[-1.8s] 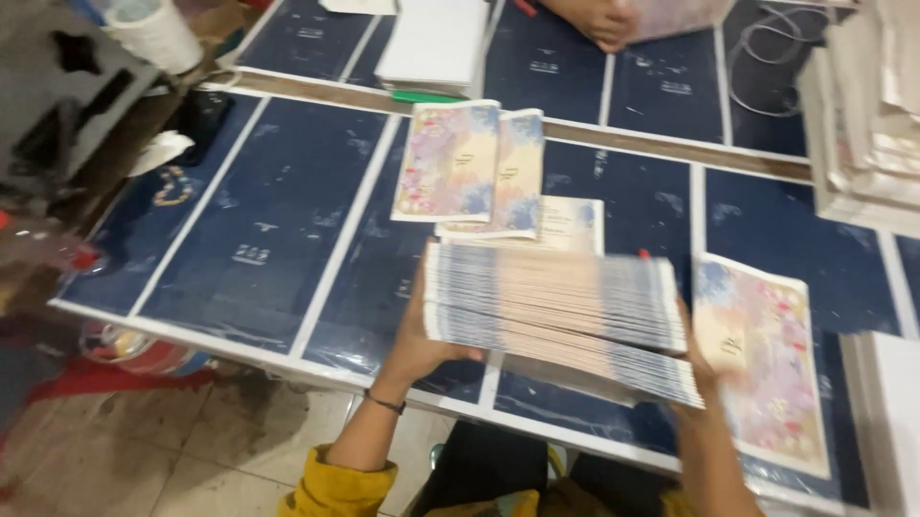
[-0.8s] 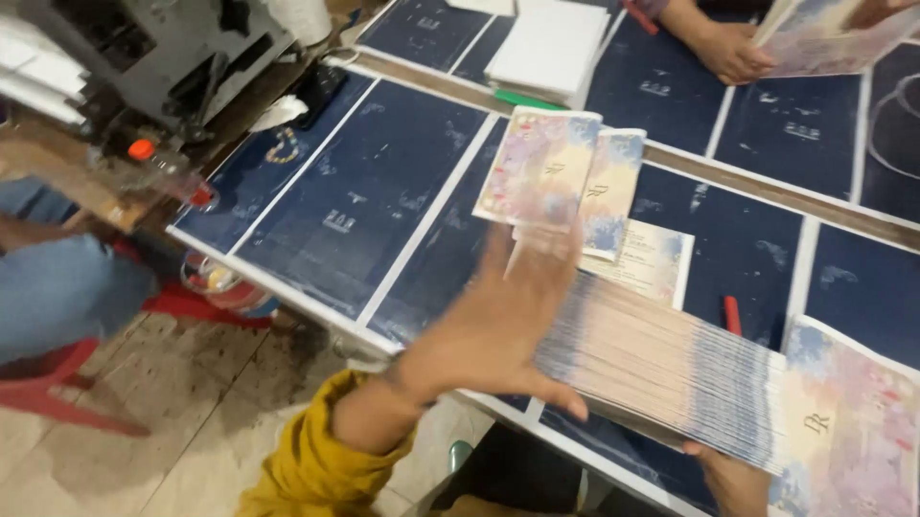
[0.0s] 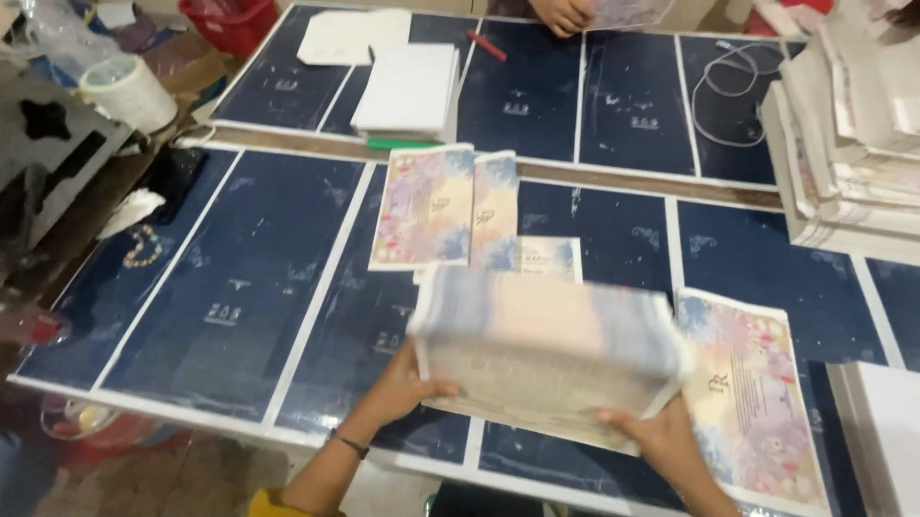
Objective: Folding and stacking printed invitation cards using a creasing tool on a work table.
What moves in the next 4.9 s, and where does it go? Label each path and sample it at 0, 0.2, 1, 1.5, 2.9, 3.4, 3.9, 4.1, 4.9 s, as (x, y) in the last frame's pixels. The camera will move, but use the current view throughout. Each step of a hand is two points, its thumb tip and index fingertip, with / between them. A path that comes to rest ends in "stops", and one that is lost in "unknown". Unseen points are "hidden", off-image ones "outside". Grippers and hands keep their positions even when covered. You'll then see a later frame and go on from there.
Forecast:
thick stack of invitation cards: (546, 352) (605, 265) (670, 95) (660, 105) hidden hidden hidden hidden hidden
red creasing tool: (602, 318) (602, 318) (602, 318) (602, 318) (619, 395) (760, 443) outside outside outside
folded floral invitation cover: (750, 399) (750, 399) (750, 399) (750, 399) (750, 399) (750, 399) (732, 388) (728, 388) (750, 404)
left hand: (465, 382)/(460, 342) (507, 270)/(500, 230) (595, 62)/(592, 82) (592, 66)/(581, 91) (508, 407)/(504, 393) (525, 402)/(525, 392) (805, 508)/(814, 508) (798, 496)/(813, 504) (794, 499)/(795, 495)
right hand: (602, 406)/(627, 373) (675, 299)/(676, 273) (767, 97)/(742, 113) (748, 103)/(729, 121) (612, 412)/(621, 407) (707, 456)/(717, 459) outside outside (829, 506)/(832, 487)

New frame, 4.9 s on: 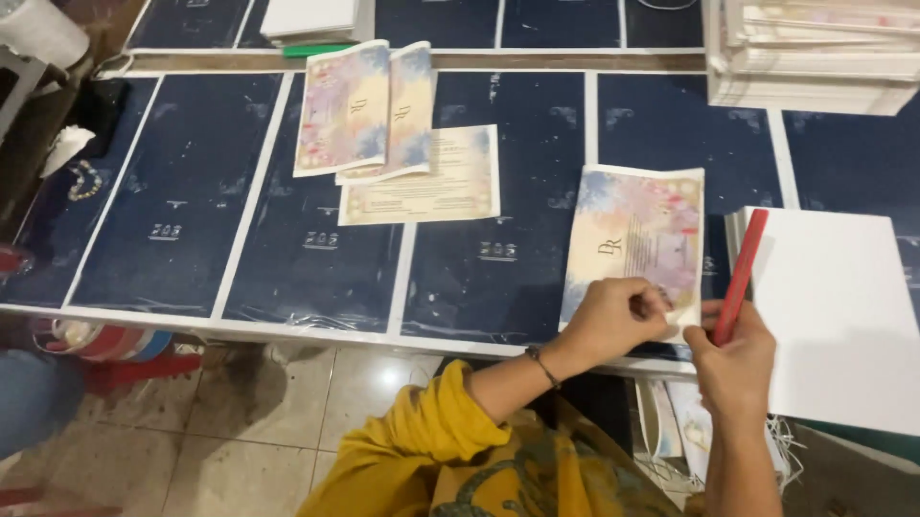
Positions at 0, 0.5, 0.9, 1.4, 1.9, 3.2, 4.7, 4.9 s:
red creasing tool: (740, 276) (696, 306) (751, 321) (623, 323) (753, 358) outside outside outside
folded floral invitation cover: (634, 251) (565, 279) (572, 281) (572, 281) (572, 281) (558, 266) stops
flat printed invitation card: (421, 181) (421, 181) (434, 183) (365, 120) outside hidden hidden hidden
white insert board: (834, 316) (834, 316) (834, 316) (834, 316) (834, 316) (834, 316) (849, 306) (851, 306)
left hand: (658, 322)/(657, 318) (414, 315)/(414, 321) (409, 214)/(417, 217) (320, 129)/(324, 120) outside (511, 328)/(512, 311) (507, 325)/(510, 310) (518, 329)/(520, 313)
right hand: (696, 329)/(701, 313) (689, 356)/(704, 347) (727, 363)/(745, 367) (614, 347)/(640, 333) (723, 384)/(742, 372) (870, 340)/outside (878, 337)/outside (877, 337)/outside

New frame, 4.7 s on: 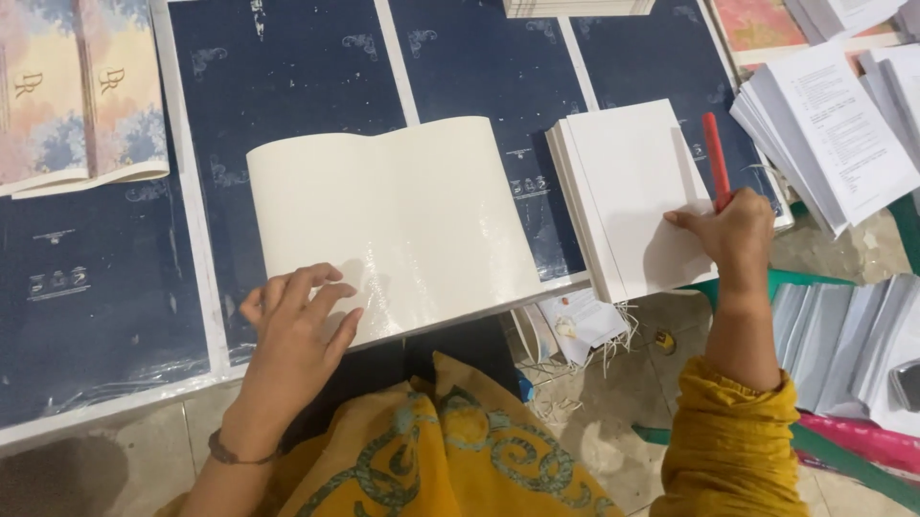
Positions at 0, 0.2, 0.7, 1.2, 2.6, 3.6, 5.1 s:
red creasing tool: (717, 167) (724, 166) (788, 173) (572, 182) (514, 192) (492, 225) (475, 256)
folded floral invitation cover: (391, 227) (391, 223) (392, 234) (341, 228) (378, 230) (342, 256) (417, 225)
white insert board: (647, 195) (648, 195) (700, 168) (415, 207) (437, 211) (407, 253) hidden
left hand: (356, 312)/(354, 295) (369, 312)/(367, 294) (410, 295)/(410, 279) (427, 293)/(411, 277) (403, 311)/(404, 280) (356, 324)/(349, 292) (461, 298)/(454, 251)
right hand: (668, 214)/(723, 214) (667, 215)/(724, 218) (707, 213)/(759, 227) (522, 238)/(549, 204) (504, 248)/(531, 237) (479, 276)/(509, 257) (481, 308)/(480, 257)

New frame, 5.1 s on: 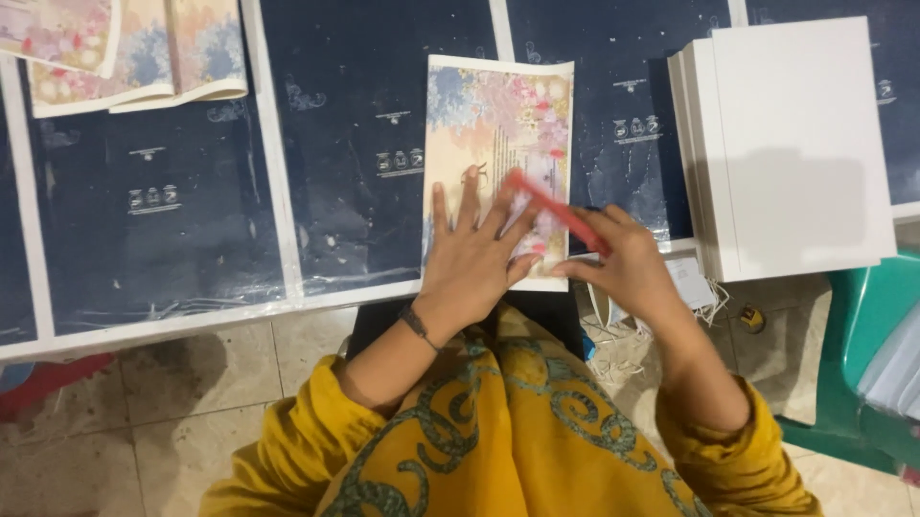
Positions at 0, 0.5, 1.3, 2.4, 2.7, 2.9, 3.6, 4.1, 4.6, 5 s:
red creasing tool: (561, 213) (414, 273) (500, 133) (622, 171) (629, 168) (630, 166) (564, 208) (574, 222) (555, 258) (585, 238)
folded floral invitation cover: (499, 172) (505, 174) (501, 186) (114, 256) (106, 260) stops
folded floral invitation cover: (206, 50) (206, 50) (206, 50) (206, 50) outside outside (451, 127) (459, 166) (455, 183) (471, 182)
left hand: (541, 259)/(538, 206) (550, 343)/(561, 302) (452, 264)/(447, 229) (72, 251)/(42, 226) (274, 64)/(266, 44) (270, 5)/outside (389, 144)/(376, 124) (495, 262)/(494, 254) (509, 264)/(485, 263) (513, 261)/(499, 271)
right hand: (560, 271)/(566, 214) (413, 253)/(466, 274) (512, 141)/(533, 152) (588, 207)/(591, 198) (591, 200)/(591, 193) (590, 201)/(593, 193) (539, 213)/(532, 217) (529, 274)/(546, 241) (522, 292)/(522, 261) (561, 282)/(558, 279)

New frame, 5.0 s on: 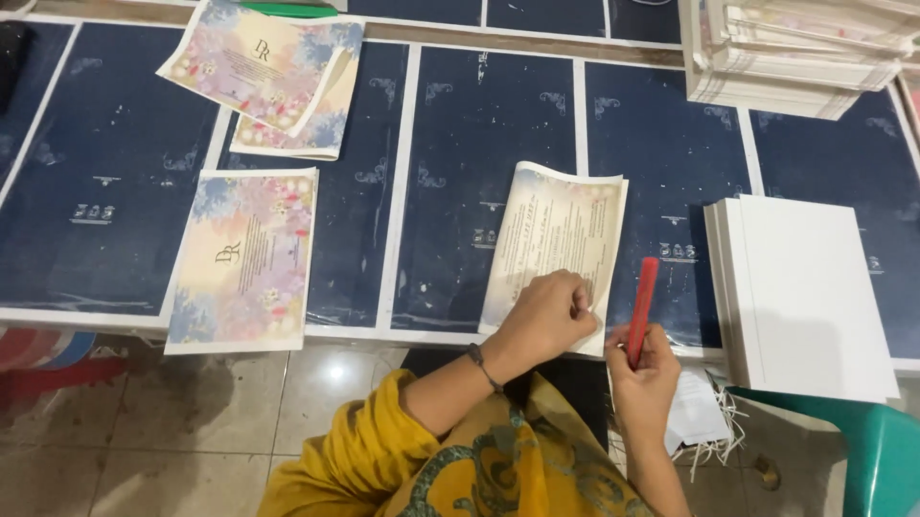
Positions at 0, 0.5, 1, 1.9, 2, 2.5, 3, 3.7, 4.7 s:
red creasing tool: (641, 313) (643, 294) (915, 270) (721, 297) (708, 278) (680, 273) (636, 269) (624, 267) (620, 249)
folded floral invitation cover: (556, 251) (549, 259) (505, 269) (465, 243) (460, 245) (454, 246) (471, 257) (473, 259) (538, 252)
white insert board: (816, 297) (816, 297) (805, 285) (619, 243) (599, 245) (580, 255) (571, 266) (567, 266) hidden
left hand: (583, 319)/(573, 322) (458, 264)/(456, 248) (368, 326)/(363, 323) (526, 327)/(519, 305) (520, 327)/(509, 318) (515, 331)/(505, 306) (506, 327)/(509, 302) (426, 345)/(418, 299) (580, 403)/(591, 342)
right hand: (615, 348)/(613, 344) (631, 336)/(641, 327) (824, 296)/(893, 314) (653, 296)/(674, 288) (638, 293)/(655, 293) (620, 296)/(642, 288) (612, 309)/(635, 305) (607, 306)/(631, 303) (643, 266)/(625, 279)

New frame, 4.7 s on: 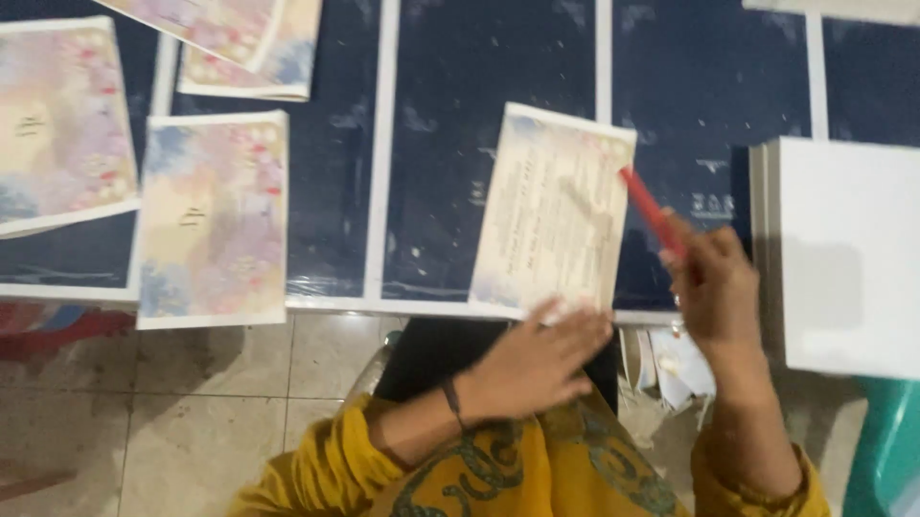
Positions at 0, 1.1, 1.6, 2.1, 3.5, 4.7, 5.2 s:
red creasing tool: (654, 218) hidden hidden (704, 189) (660, 289) (653, 314) (655, 341)
folded floral invitation cover: (553, 213) (550, 219) (238, 210) (212, 214) stops
folded floral invitation cover: (256, 69) (256, 69) (256, 69) (261, 42) (505, 245) (482, 248) (477, 252)
left hand: (594, 386)/(609, 319) (489, 259)/(469, 212) (152, 242)/(126, 234) (337, 52)/(334, 41) (628, 338)/(588, 320) (561, 372)/(553, 324) (558, 370)/(552, 352)

